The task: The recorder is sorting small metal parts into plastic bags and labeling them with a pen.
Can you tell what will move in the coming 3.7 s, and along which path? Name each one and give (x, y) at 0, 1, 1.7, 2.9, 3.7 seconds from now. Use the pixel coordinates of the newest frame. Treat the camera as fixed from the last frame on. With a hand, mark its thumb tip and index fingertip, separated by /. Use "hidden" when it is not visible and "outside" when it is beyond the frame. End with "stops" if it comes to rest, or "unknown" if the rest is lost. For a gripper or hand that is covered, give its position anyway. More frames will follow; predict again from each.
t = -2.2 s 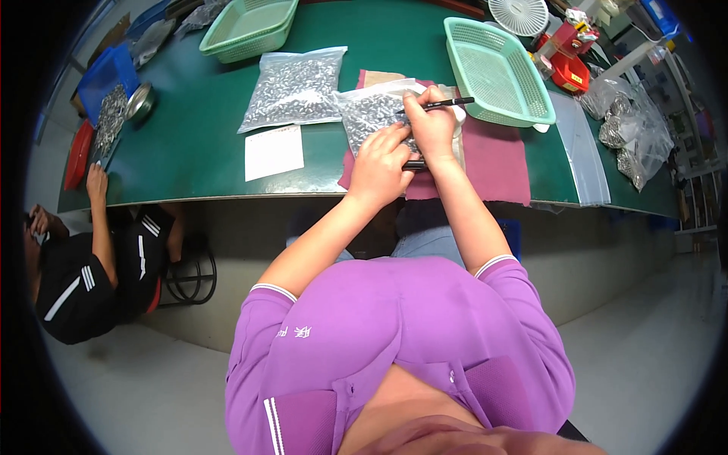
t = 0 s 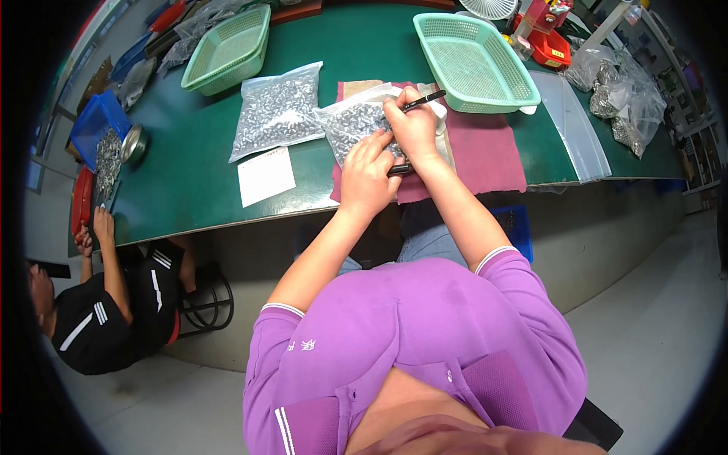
black marker pen: (419, 102) (416, 116) (414, 116) (416, 115) (432, 140)
black pen cap: (399, 169) (389, 188) (390, 188) hidden (360, 175)
smaller zip bag of metal parts: (364, 125) (365, 129) (365, 129) hidden (370, 139)
left hand: (398, 163)/(388, 162) (394, 177)/(381, 181) (393, 178)/(381, 180) unknown
right hand: (389, 103)/(399, 111) (382, 111)/(399, 123) (382, 113)/(396, 123) (387, 112)/(399, 121) (436, 116)/(406, 143)

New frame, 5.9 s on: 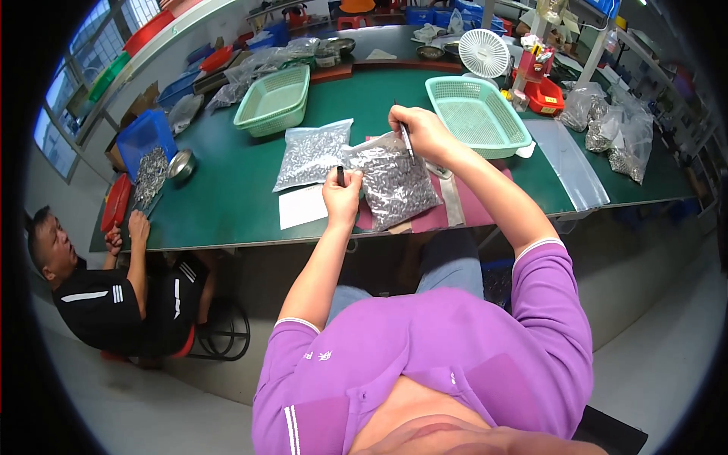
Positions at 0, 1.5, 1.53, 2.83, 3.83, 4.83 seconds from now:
black marker pen: (406, 139) (349, 166) (349, 166) (376, 139) (378, 137) (388, 151)
black pen cap: (340, 176) (275, 139) (277, 137) (350, 188) (372, 178) (337, 152)
smaller zip bag of metal parts: (394, 180) (374, 106) stops
larger zip bag of metal parts: (313, 155) (315, 152) (316, 151) (358, 188) (355, 185) (353, 184)
left hand: (361, 172)/(350, 184) (296, 145)/(285, 148) (295, 142)/(285, 145) (362, 189)/(352, 186) (374, 181)/(370, 177) (348, 163)/(337, 160)
right hand: (402, 132)/(401, 127) (340, 175)/(347, 153) (340, 173)/(348, 152) (361, 132)/(353, 144) (365, 129)/(357, 139) (359, 159)/(377, 162)

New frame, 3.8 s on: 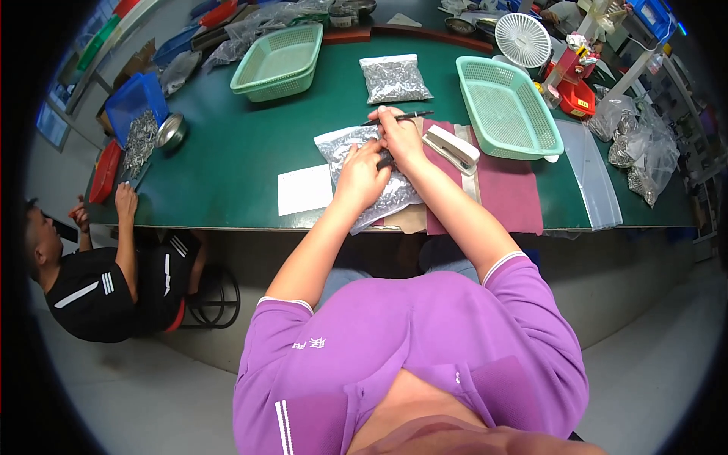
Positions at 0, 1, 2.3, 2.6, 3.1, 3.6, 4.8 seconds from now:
black marker pen: (397, 118) (406, 137) (400, 143) (402, 142) (404, 140) (404, 141) (413, 136)
black pen cap: (384, 163) (346, 128) (352, 133) (351, 134) (350, 134) (353, 138) (353, 146)
larger zip bag of metal parts: (367, 175) (360, 169) (360, 164) stops
left hand: (387, 166)/(382, 161) (359, 141)/(345, 136) (364, 144)/(355, 132) (364, 145)/(354, 133) (365, 147)/(354, 132) (363, 148)/(365, 135) (360, 151)/(369, 149)
right hand: (382, 108)/(372, 118) (372, 141)/(393, 147) (368, 147)/(386, 152) (370, 145)/(388, 150) (372, 143)/(389, 148) (373, 144)/(388, 148) (381, 138)/(398, 144)

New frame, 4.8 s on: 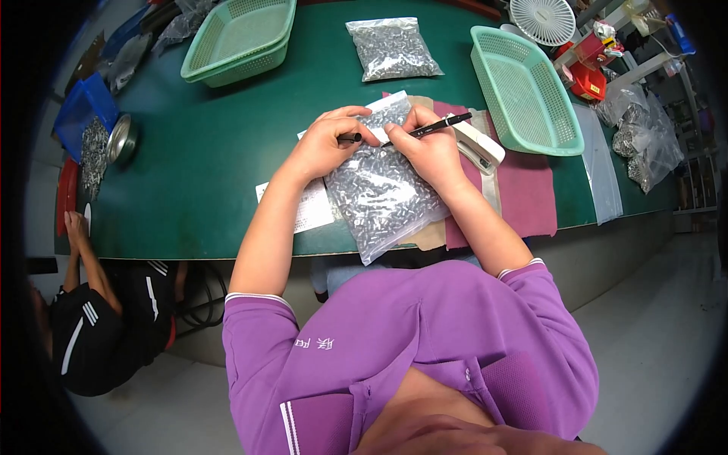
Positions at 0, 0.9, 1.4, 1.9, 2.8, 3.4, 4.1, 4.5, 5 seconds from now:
right hand: (388, 131)/(409, 137) (385, 134)/(404, 140) (386, 133)/(405, 138) (391, 129)/(410, 136) (390, 130)/(409, 135) (392, 129)/(411, 134) (396, 127)/(414, 134) (397, 137)/(419, 147) (390, 141)/(416, 149)

